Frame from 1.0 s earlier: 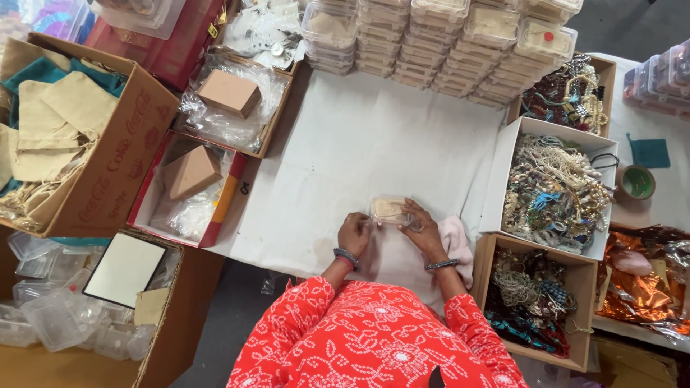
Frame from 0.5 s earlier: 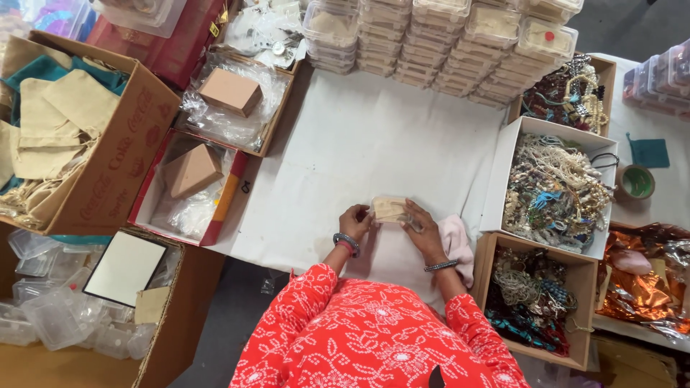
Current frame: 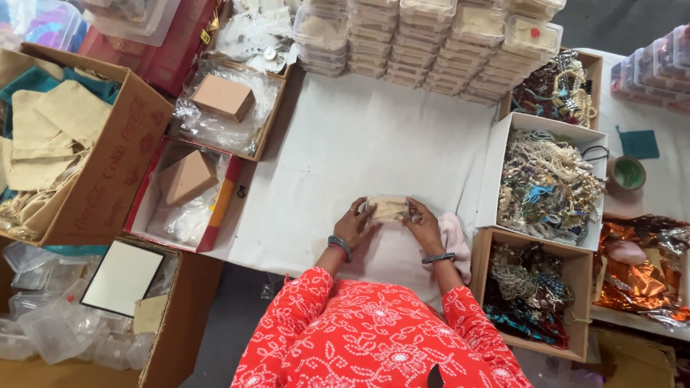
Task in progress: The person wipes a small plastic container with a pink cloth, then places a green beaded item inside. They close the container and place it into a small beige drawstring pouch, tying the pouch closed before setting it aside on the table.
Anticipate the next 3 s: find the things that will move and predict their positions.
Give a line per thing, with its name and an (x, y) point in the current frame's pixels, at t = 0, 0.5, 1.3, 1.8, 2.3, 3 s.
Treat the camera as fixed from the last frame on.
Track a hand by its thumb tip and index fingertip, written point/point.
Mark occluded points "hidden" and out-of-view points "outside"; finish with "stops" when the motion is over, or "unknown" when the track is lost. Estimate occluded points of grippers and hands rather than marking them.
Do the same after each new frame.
small clear plastic container with beige pouch inside: (388, 209) (390, 210) (381, 189) (381, 193) (361, 186) (503, 26)
left hand: (376, 224)/(375, 204) (373, 224)/(378, 205) (360, 239)/(362, 219) (337, 212)/(329, 191) (344, 208)/(331, 185) (350, 212)/(338, 190)
right hand: (398, 217)/(408, 196) (399, 219)/(411, 198) (387, 204)/(403, 184) (385, 203)/(396, 198) (374, 194)/(382, 188) (529, 27)/(531, 36)

